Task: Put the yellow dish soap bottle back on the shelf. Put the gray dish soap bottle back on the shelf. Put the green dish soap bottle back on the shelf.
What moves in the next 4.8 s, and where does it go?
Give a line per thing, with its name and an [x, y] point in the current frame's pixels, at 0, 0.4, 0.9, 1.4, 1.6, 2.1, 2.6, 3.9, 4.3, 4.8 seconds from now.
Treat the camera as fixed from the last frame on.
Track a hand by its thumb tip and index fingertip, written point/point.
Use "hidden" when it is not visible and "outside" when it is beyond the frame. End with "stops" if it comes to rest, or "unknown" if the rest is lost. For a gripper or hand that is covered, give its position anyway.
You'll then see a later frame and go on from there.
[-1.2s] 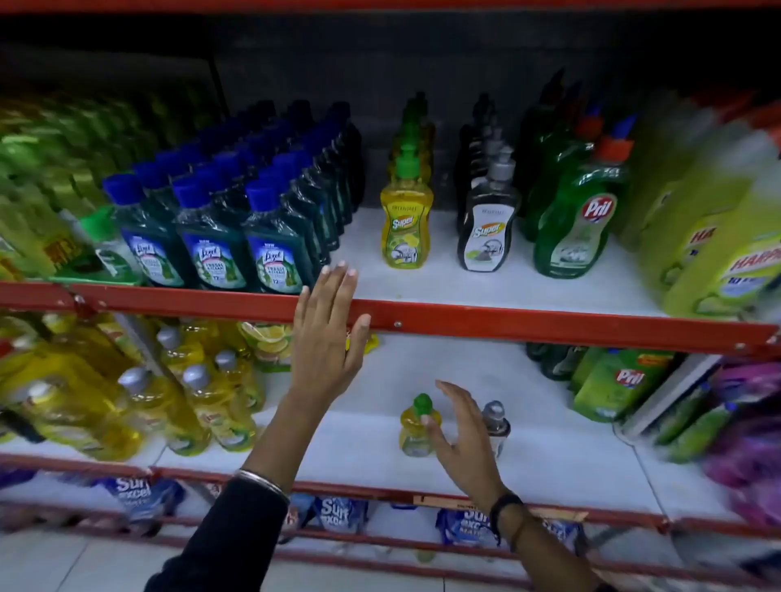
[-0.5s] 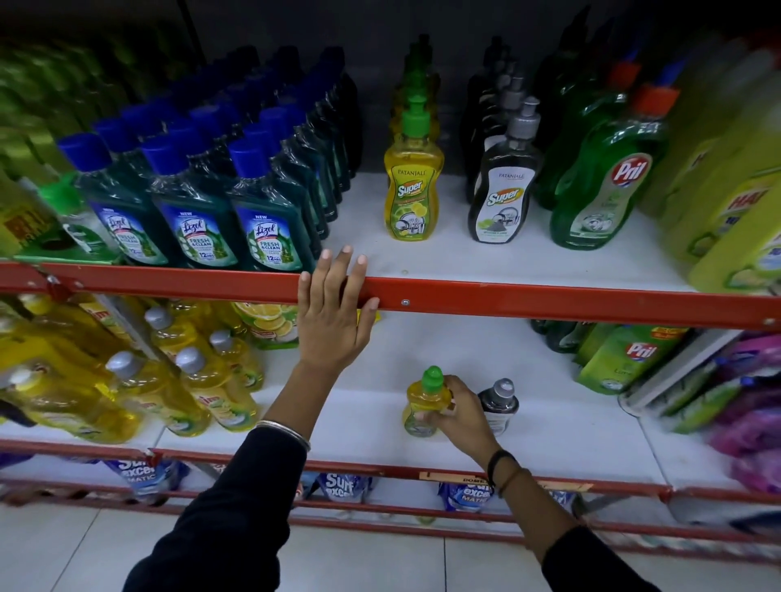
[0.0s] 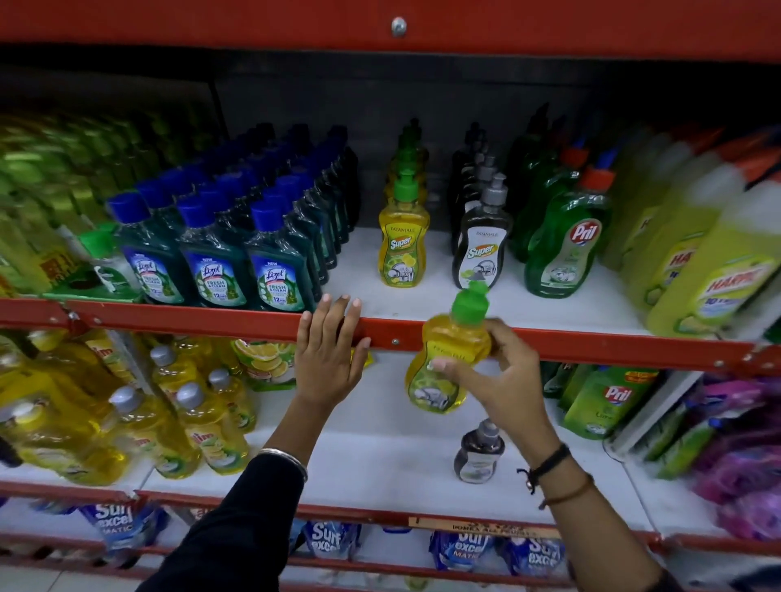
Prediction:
yellow dish soap bottle with green cap: [448, 354] [424, 257] [405, 263] stops
gray dish soap bottle: [480, 453] [480, 453] [480, 453] [480, 453] [481, 453] [485, 438] [545, 301] [495, 271] stops
left hand: [362, 328]/[349, 293] [362, 328]/[348, 293] [362, 329]/[349, 293] [363, 330]/[348, 298] [362, 329]/[346, 296] [363, 328]/[345, 296] [361, 327]/[343, 296] [476, 298]/[458, 254] stops
right hand: [435, 361]/[452, 324] [409, 252]/[439, 223] [389, 261]/[419, 232] [476, 414]/[489, 385] [475, 464]/[487, 418] [479, 454]/[486, 422] [536, 308]/[551, 276] outside outside outside

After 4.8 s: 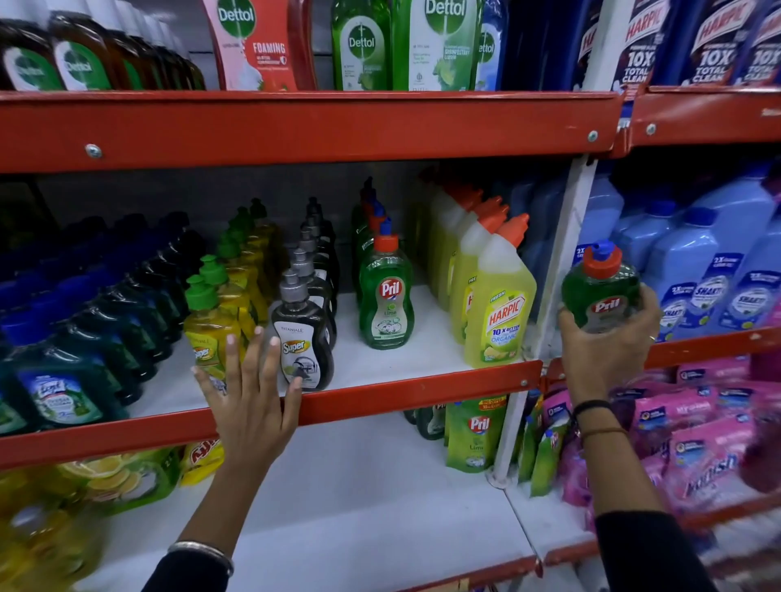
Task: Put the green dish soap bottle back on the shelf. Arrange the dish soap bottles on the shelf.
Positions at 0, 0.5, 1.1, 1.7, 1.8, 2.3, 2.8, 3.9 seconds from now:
green Pril dish soap bottle: [600, 299] [454, 296] [396, 313] stops
left hand: [291, 371]/[266, 330] [289, 370]/[269, 331] [292, 373]/[275, 333] [367, 329]/[363, 298] [359, 331]/[363, 297] [355, 336]/[360, 303] [246, 330]/[266, 305] [199, 363]/[240, 329]
right hand: [563, 304]/[637, 283] [413, 314]/[487, 282] [359, 323]/[427, 300] [452, 317]/[423, 311] [454, 316]/[423, 312] [450, 318]/[420, 315] [321, 349]/[322, 319] [342, 352]/[331, 334]

